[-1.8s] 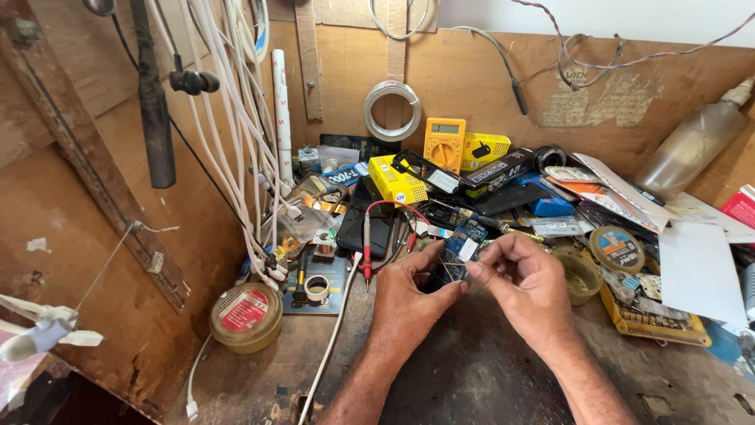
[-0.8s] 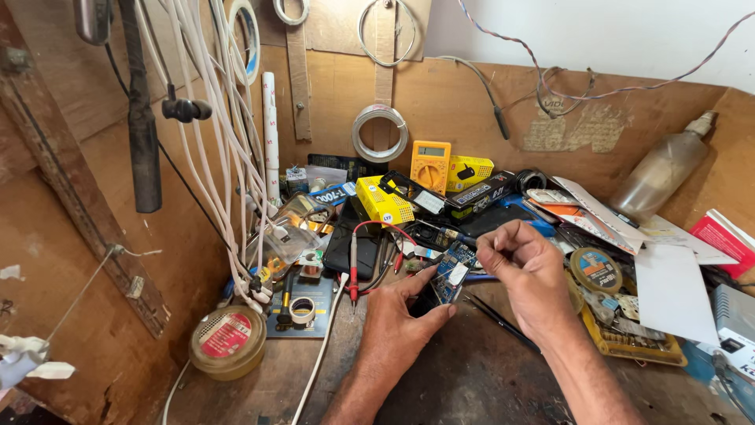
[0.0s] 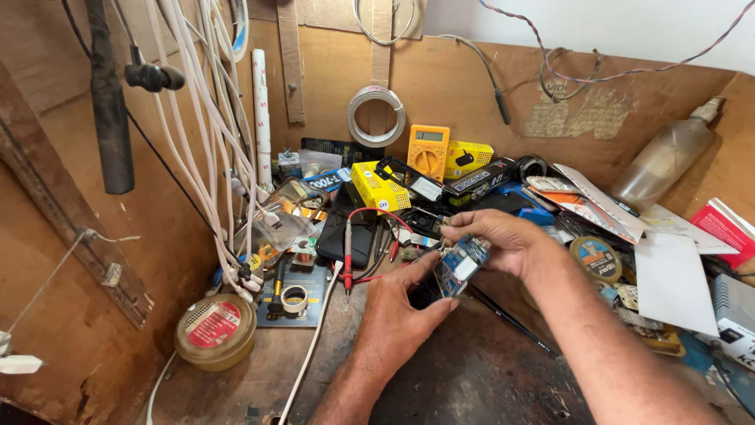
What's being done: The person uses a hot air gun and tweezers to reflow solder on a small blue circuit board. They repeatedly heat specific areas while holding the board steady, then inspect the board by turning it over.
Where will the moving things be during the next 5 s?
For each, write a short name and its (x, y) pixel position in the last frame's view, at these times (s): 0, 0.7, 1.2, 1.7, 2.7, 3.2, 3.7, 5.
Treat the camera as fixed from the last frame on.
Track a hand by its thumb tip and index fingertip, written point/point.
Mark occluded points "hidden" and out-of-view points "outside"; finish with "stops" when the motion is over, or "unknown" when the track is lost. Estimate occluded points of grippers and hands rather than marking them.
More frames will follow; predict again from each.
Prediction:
small blue circuit board: (460, 266) (417, 261) (425, 267) (430, 277) (443, 266) (439, 271) (431, 262) (442, 278)
left hand: (454, 303)/(436, 253) (401, 262)/(425, 264) (403, 262)/(427, 272) (433, 281)/(433, 257) (429, 308)/(406, 228) (436, 303)/(408, 238) (424, 296)/(403, 254) (429, 307)/(423, 261)
right hand: (447, 230)/(444, 228) (452, 266)/(452, 258) (432, 284)/(451, 265) (439, 275)/(443, 266) (473, 247)/(467, 246) (482, 247)/(473, 251) (426, 283)/(444, 277) (465, 255)/(469, 258)

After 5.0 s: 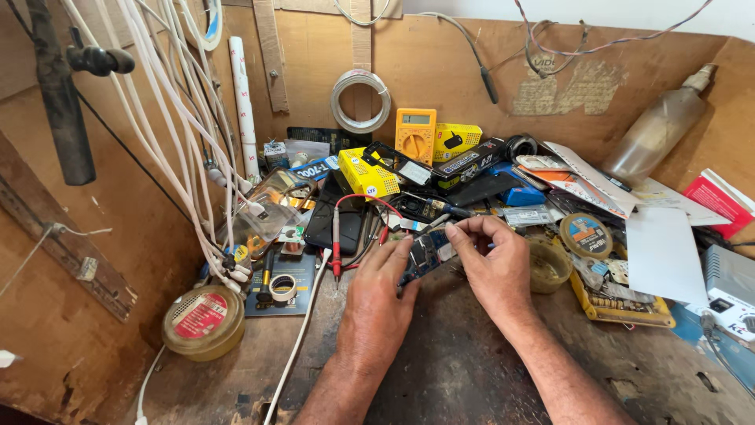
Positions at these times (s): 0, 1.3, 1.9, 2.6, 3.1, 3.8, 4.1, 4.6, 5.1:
small blue circuit board: (428, 253) (443, 251) (442, 254) (410, 240) (399, 236) (423, 249) (423, 243) (422, 233) (416, 227)
left hand: (415, 282)/(407, 236) (401, 279)/(422, 238) (405, 278)/(419, 240) (379, 270)/(385, 225) (385, 266)/(373, 222) (418, 277)/(403, 231) (414, 265)/(385, 219) (403, 231)/(393, 201) (396, 231)/(388, 204)
right hand: (451, 229)/(455, 232) (474, 222)/(475, 230) (476, 224)/(474, 233) (466, 229)/(464, 241) (470, 237)/(474, 237) (445, 241)/(446, 221) (448, 241)/(448, 219) (444, 237)/(439, 230) (448, 233)/(441, 229)

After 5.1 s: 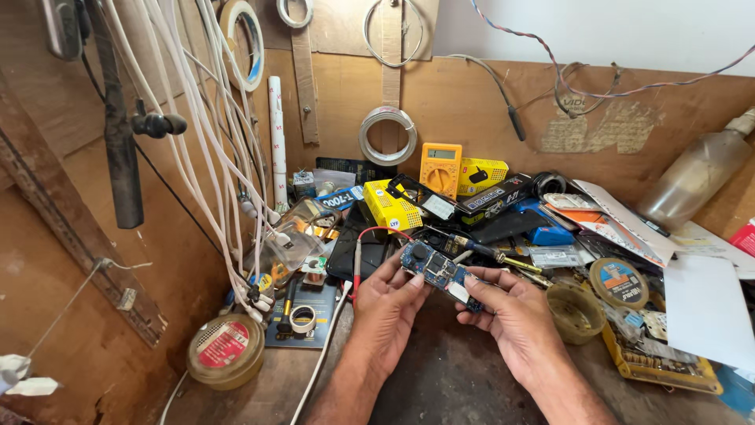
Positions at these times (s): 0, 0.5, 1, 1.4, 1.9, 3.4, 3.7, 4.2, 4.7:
small blue circuit board: (440, 272) (441, 270) (440, 275) (435, 275) (431, 276) (420, 273) (418, 275) (385, 259) (377, 254)
left hand: (420, 276)/(413, 246) (422, 264)/(432, 245) (416, 257)/(437, 251) (410, 254)/(436, 250) (407, 254)/(431, 254) (399, 253)/(418, 254) (397, 254)/(414, 253) (352, 239)/(379, 233) (343, 236)/(370, 232)
right hand: (473, 280)/(466, 274) (468, 282)/(458, 272) (489, 259)/(489, 258) (493, 257)/(491, 261) (573, 240)/(565, 245) (536, 319)/(589, 270) (553, 330)/(589, 286) (542, 314)/(584, 279) (524, 286)/(520, 269)

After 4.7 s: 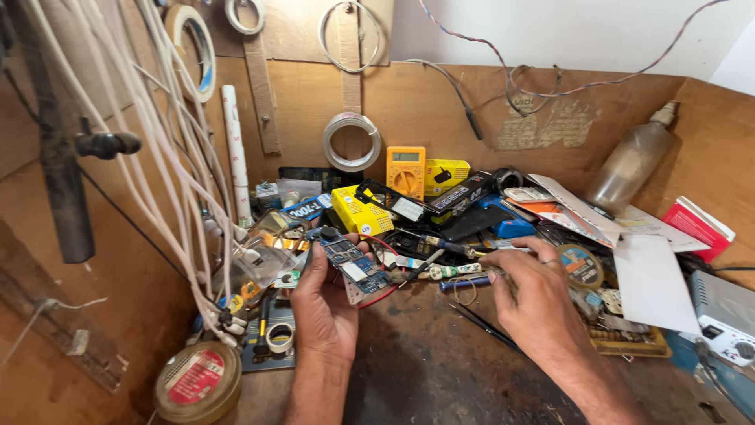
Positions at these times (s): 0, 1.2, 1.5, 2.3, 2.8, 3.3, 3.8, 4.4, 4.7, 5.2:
small blue circuit board: (349, 260) (387, 264) (387, 264) (392, 267) (396, 269) (395, 270) (400, 274) (392, 268) (391, 261) (394, 261)
small white label sticker: hidden hidden hidden hidden (472, 244) (445, 249) (422, 251) (410, 267) (401, 265) (400, 267)
left hand: (313, 245)/(340, 238) (360, 247)/(378, 236) (361, 247)/(379, 237) (367, 249)/(386, 241) (373, 249)/(389, 242) (374, 254)/(390, 247) (383, 262)/(393, 249) (380, 262)/(391, 248) (386, 265)/(395, 248) (388, 267)/(395, 250)
right hand: (492, 277)/(488, 261) (494, 272)/(485, 267) (482, 277)/(480, 269) (481, 282)/(491, 265) (472, 237)/(471, 232) (438, 247)/(440, 238) (425, 260)/(417, 244) (412, 280)/(410, 255) (404, 281)/(406, 256) (404, 283)/(403, 256)

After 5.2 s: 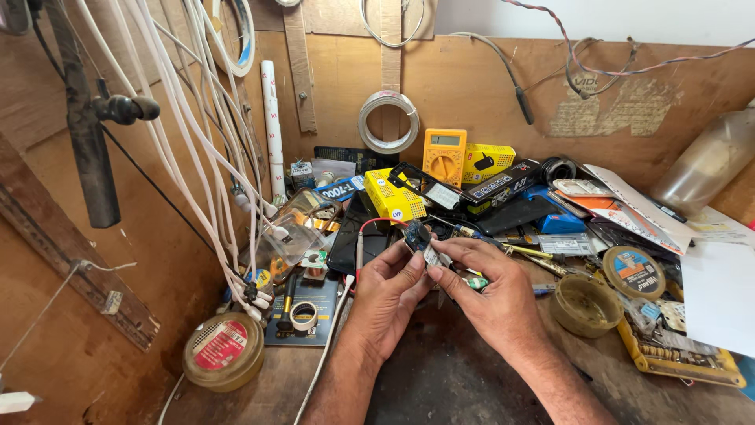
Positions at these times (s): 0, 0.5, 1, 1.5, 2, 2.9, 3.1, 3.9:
small blue circuit board: (426, 249) (424, 248) (421, 248) (416, 247) (411, 251) (409, 252) (410, 250) (430, 269)
small white label sticker: (432, 256) (432, 257) (427, 257) (420, 250) (418, 251) (413, 253) (414, 251) (425, 260)
left hand: (420, 255)/(428, 237) (419, 256)/(429, 239) (414, 254)/(410, 223) (399, 245)/(399, 220) (400, 248)/(397, 222) (400, 252)/(397, 228) (400, 250)/(394, 223) (405, 250)/(424, 238)
right hand: (435, 273)/(436, 244) (435, 276)/(436, 245) (428, 279)/(430, 246) (430, 273)/(433, 243) (425, 278)/(424, 257) (424, 281)/(420, 263) (423, 277)/(419, 254) (471, 246)/(459, 249)

